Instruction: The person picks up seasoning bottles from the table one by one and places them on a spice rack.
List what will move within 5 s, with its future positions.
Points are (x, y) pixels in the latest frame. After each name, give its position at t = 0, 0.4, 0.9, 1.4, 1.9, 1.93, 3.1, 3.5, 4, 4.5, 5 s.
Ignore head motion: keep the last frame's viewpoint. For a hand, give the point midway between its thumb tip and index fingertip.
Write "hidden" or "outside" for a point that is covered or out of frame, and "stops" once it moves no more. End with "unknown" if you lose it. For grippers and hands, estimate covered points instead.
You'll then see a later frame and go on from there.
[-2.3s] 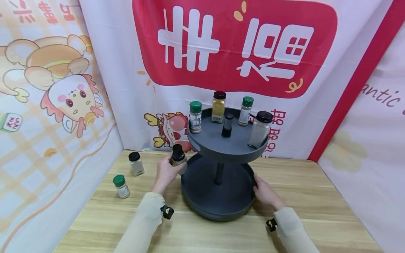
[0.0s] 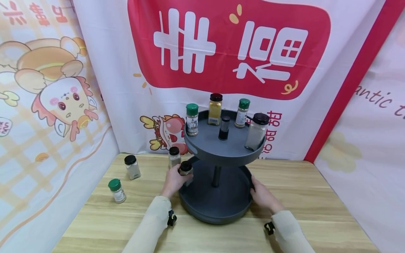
left hand: (187, 171) (185, 169) (177, 170) (166, 172) (151, 167) (150, 166) (121, 167) (116, 176) (115, 184) (117, 187) (117, 189)

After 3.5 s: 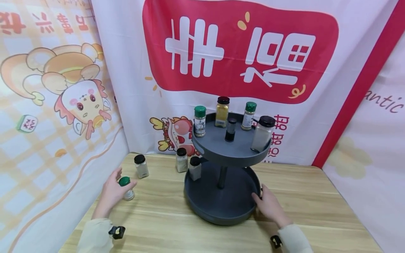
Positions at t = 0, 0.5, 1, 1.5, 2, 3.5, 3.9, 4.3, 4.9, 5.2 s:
green-capped spice bottle: (127, 188) (127, 188) (127, 188) (127, 188) (129, 187) (171, 173) (182, 171) (186, 171) (192, 176) (192, 176)
left hand: (126, 173) (125, 181) (127, 184) (127, 187) (130, 185) (171, 171) (182, 169) (187, 170) (192, 176) (192, 176)
right hand: (254, 187) (257, 181) (254, 178) (253, 178) (254, 179) (254, 182) unknown

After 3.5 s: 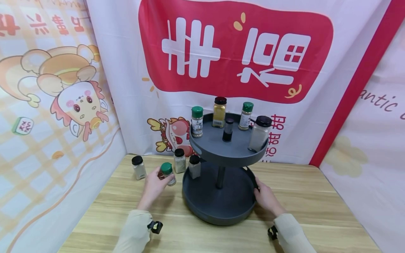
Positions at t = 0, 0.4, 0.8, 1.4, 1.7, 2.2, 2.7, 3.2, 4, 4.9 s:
green-capped spice bottle: (168, 174) (179, 171) (184, 172) (190, 176) stops
left hand: (169, 172) (180, 170) (184, 170) (190, 176) (190, 177) (188, 177) (188, 178) (188, 177) (188, 177) (187, 173)

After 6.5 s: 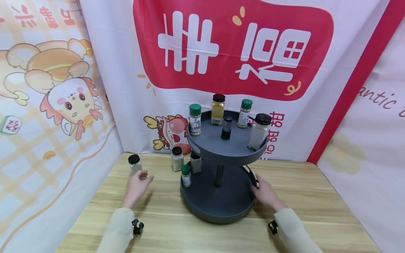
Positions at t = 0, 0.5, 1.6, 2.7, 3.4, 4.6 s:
black-capped jar of pale spice: (135, 164) (135, 164) (136, 165) (136, 166) (136, 166) (145, 168)
left hand: (148, 173) (135, 172) (133, 162) (135, 162) (135, 163) (145, 165)

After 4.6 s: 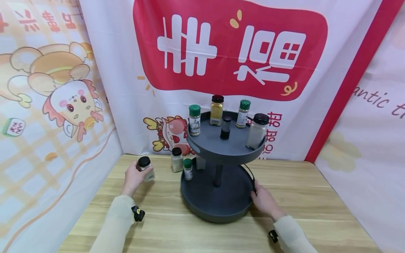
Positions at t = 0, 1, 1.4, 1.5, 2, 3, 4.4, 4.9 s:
black-capped jar of pale spice: (146, 169) (169, 169) (174, 168) (175, 168) (183, 169) (188, 173) (188, 177) (188, 176)
left hand: (146, 166) (168, 165) (173, 164) (175, 164) (182, 165) (188, 170) (188, 173) (189, 173)

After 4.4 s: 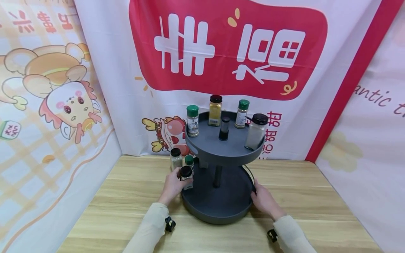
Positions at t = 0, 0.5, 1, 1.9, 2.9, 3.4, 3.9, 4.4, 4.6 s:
left hand: (187, 174) (187, 174) (186, 172) (172, 165) (166, 162) (169, 158) (170, 155) stops

